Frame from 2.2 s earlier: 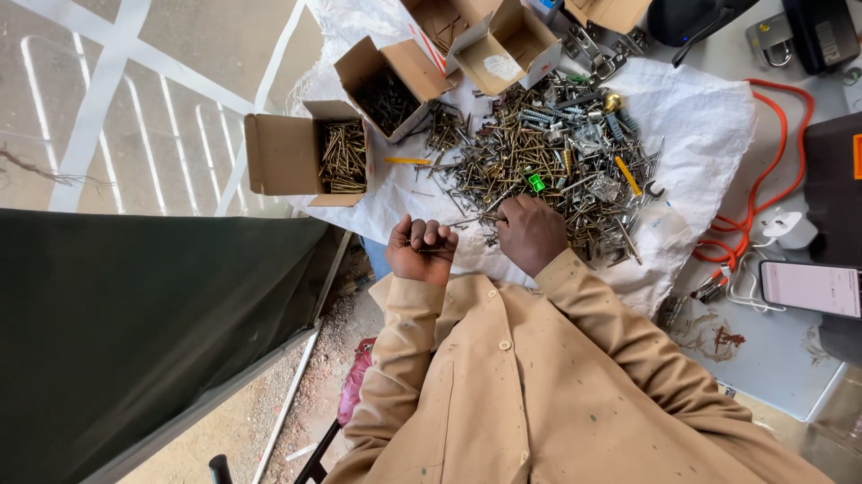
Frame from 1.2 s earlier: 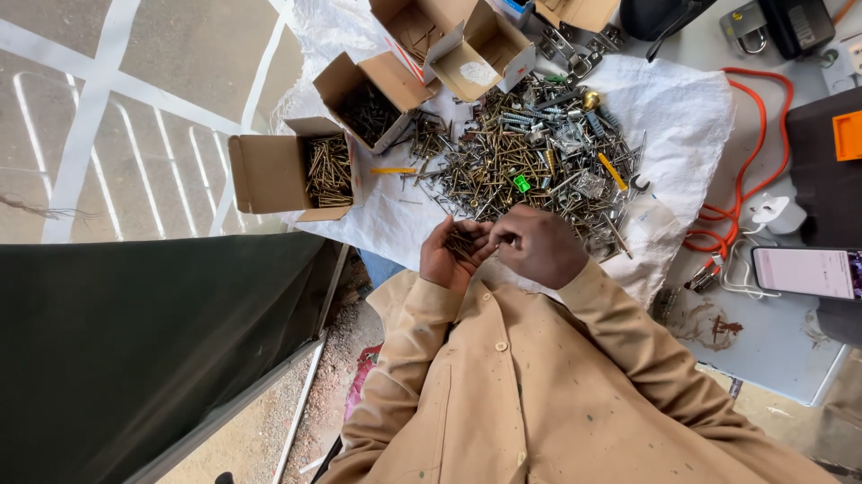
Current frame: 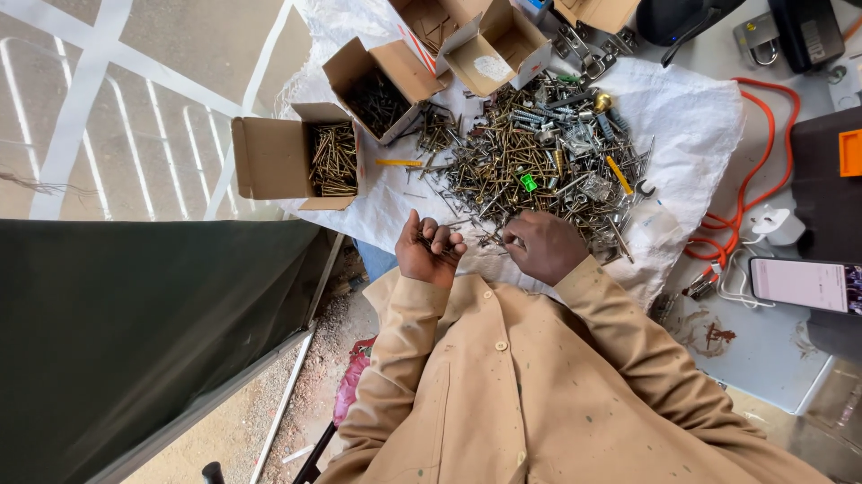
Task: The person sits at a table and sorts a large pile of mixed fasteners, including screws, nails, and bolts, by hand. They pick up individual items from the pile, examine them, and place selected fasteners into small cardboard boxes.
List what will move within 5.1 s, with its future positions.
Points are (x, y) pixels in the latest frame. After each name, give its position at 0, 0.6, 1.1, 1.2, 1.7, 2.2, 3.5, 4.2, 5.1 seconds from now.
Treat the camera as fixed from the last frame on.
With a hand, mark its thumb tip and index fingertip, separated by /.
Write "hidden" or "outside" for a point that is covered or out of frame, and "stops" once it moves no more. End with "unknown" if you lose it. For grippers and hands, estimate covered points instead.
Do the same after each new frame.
left hand: (413, 212)/(427, 237) (419, 214)/(436, 234) (408, 216)/(434, 225) (410, 215)/(439, 220) (418, 211)/(445, 216) (426, 212)/(453, 221) (404, 209)/(428, 239) (405, 212)/(448, 211) (408, 215)/(428, 228)
right hand: (508, 250)/(511, 241) (472, 203)/(476, 195) (481, 186)/(482, 183) (488, 191)/(490, 188) (455, 249)/(465, 242) (464, 251)/(472, 248) (499, 173)/(501, 163) (491, 207)/(491, 199) (493, 182)/(493, 172)

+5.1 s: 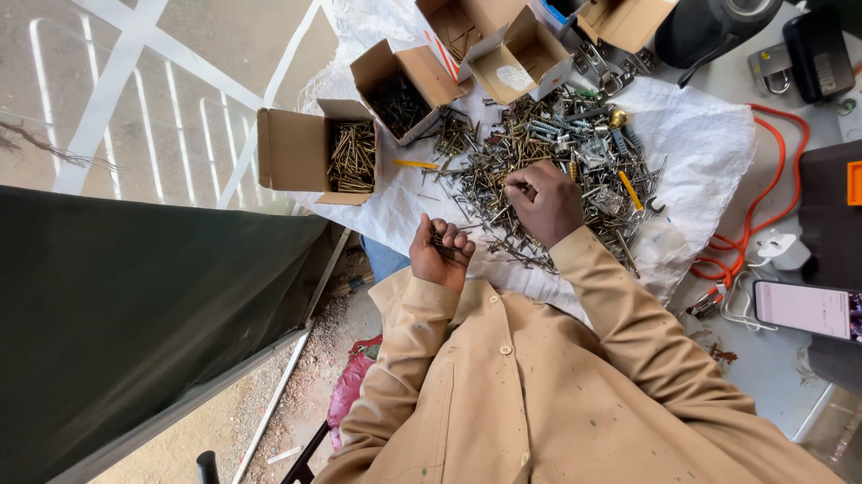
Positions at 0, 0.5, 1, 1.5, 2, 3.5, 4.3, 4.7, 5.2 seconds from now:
first bunch of brass screws: (443, 245) (438, 244) (439, 244) (458, 238) (466, 237) (477, 53) hidden hidden hidden
left hand: (422, 214)/(442, 229) (423, 214)/(439, 231) (425, 214)/(441, 230) (437, 213)/(467, 214) (445, 209)/(480, 196) (445, 201)/(484, 191) (486, 207)/(489, 206) (535, 192)/(533, 179) (508, 173)/(504, 169)
right hand: (509, 188)/(510, 179) (480, 187)/(478, 175) (519, 198)/(525, 192) (530, 199)/(521, 202) (509, 217)/(509, 210) (476, 63)/(493, 49) (588, 140)/(594, 138) (639, 244)/(637, 247) (598, 196)/(597, 188)

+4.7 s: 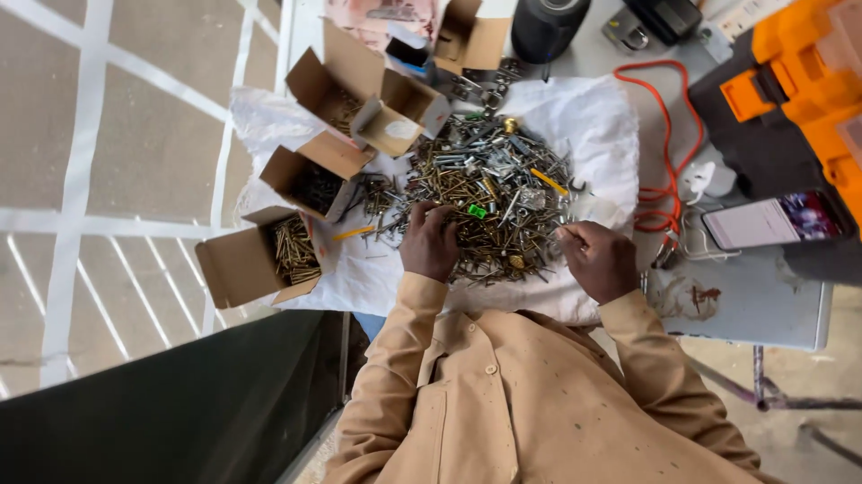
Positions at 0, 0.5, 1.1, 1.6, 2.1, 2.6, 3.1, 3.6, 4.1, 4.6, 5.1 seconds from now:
second bunch of brass screws: hidden hidden (422, 251) (432, 235) (426, 259) (441, 260) (447, 259) (438, 252) (441, 253) (472, 254) (467, 254)
left hand: (456, 221)/(450, 211) (428, 213)/(424, 211) (422, 244)/(419, 242) (428, 232)/(428, 219) (420, 255)/(420, 248) (446, 261)/(440, 254) (448, 257)/(451, 247) (436, 252)/(443, 240) (439, 253)/(445, 242) (472, 254)/(473, 246) (468, 254)/(471, 250)
right hand: (562, 233)/(562, 235) (509, 204)/(507, 197) (522, 157)/(519, 139) (541, 201)/(544, 192) (513, 212)/(519, 214) (462, 245)/(459, 246) (447, 259)/(448, 257) (524, 223)/(520, 215) (531, 211)/(530, 207) (481, 262)/(474, 242) (520, 226)/(529, 218)

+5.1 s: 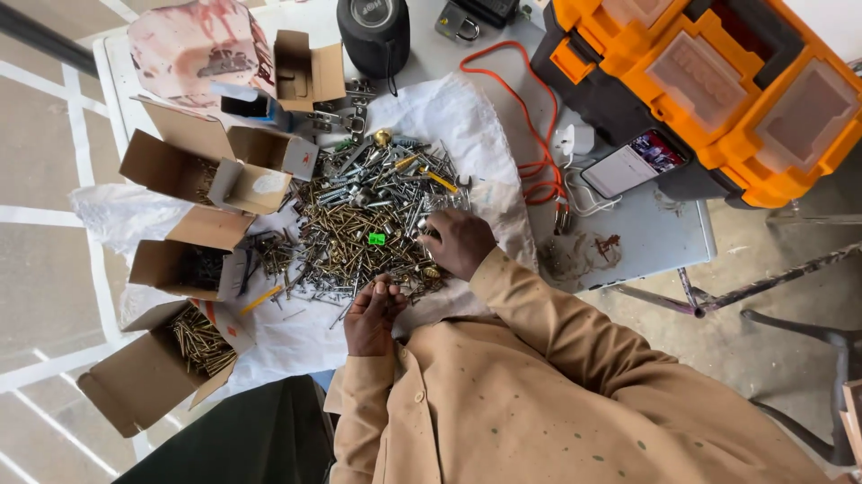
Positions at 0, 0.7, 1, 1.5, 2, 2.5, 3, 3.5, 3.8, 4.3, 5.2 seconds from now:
second bunch of brass screws: (381, 284) (373, 283) (369, 285) (365, 283) (370, 282) (361, 286) (362, 287) (360, 299) (362, 292) (359, 287) (372, 286)
left hand: (382, 284)/(385, 277) (371, 286)/(374, 276) (368, 289)/(368, 278) (364, 286)/(369, 274) (369, 287)/(373, 274) (357, 284)/(368, 274) (354, 286)/(364, 275) (357, 302)/(376, 277) (361, 292)/(373, 281) (359, 291)/(361, 278) (368, 288)/(371, 277)
right hand: (422, 240)/(429, 229) (422, 253)/(426, 246) (421, 250)/(423, 240) (424, 250)/(430, 241) (425, 247)/(430, 244) (384, 281)/(383, 281) (359, 296)/(361, 286) (369, 308)/(373, 320) (373, 297)/(380, 310) (424, 234)/(435, 219) (435, 248)/(428, 244)

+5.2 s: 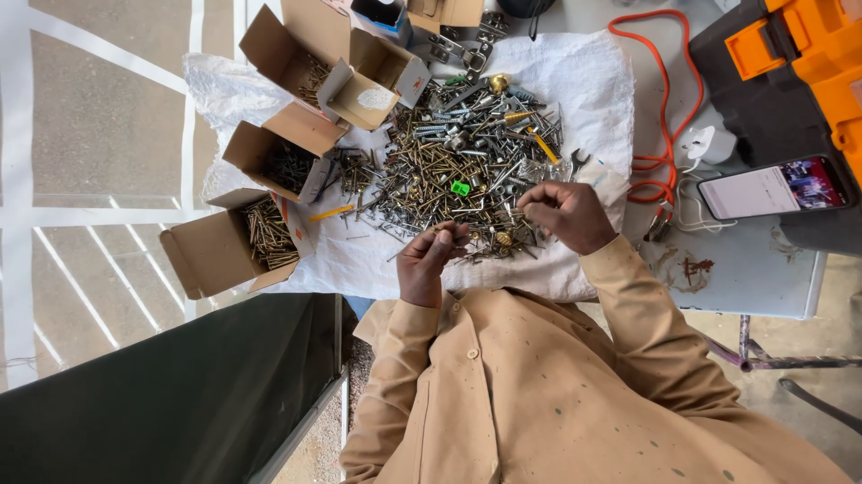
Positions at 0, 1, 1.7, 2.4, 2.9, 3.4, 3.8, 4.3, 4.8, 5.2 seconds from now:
right hand: (529, 212)/(521, 207) (475, 171)/(473, 165) (471, 187)/(470, 174) (475, 188)/(477, 185) (468, 220)/(465, 215) (453, 236)/(450, 225) (449, 233)/(450, 221) (452, 222)/(451, 221) (452, 223)/(451, 217) (451, 233)/(445, 224)

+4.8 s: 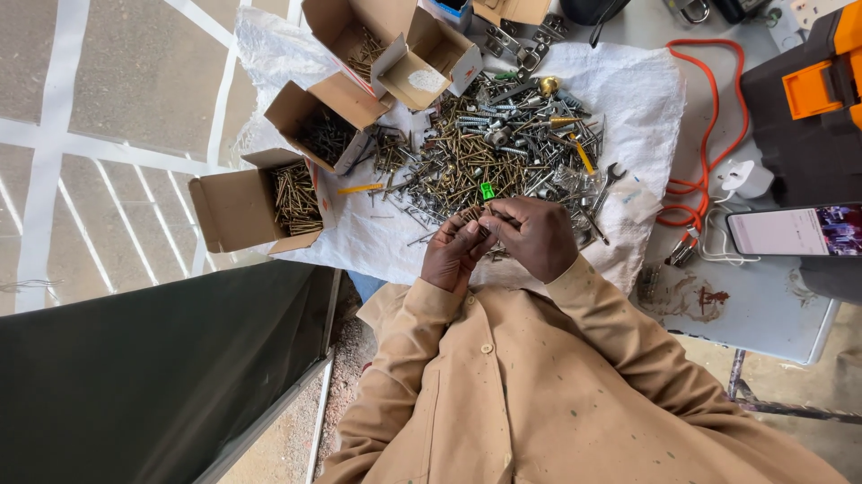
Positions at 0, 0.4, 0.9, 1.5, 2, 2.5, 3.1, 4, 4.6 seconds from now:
second bunch of brass screws: (471, 218) (470, 218) (446, 234) (442, 239) (464, 238) (457, 237) (450, 247) stops
left hand: (475, 223)/(476, 213) (473, 222)/(477, 210) (418, 208)/(450, 216) (424, 215)/(444, 223) (449, 217)/(476, 213) (432, 214)/(468, 221) (444, 214)/(457, 235) (408, 216)/(435, 258) (417, 213)/(445, 236)
right hand: (488, 213)/(487, 208) (483, 224)/(479, 214) (529, 203)/(528, 196) (504, 231)/(509, 224) (477, 230)/(473, 224) (508, 175)/(501, 170) (504, 173)/(502, 168) (514, 193)/(513, 185) (477, 212)/(477, 207)

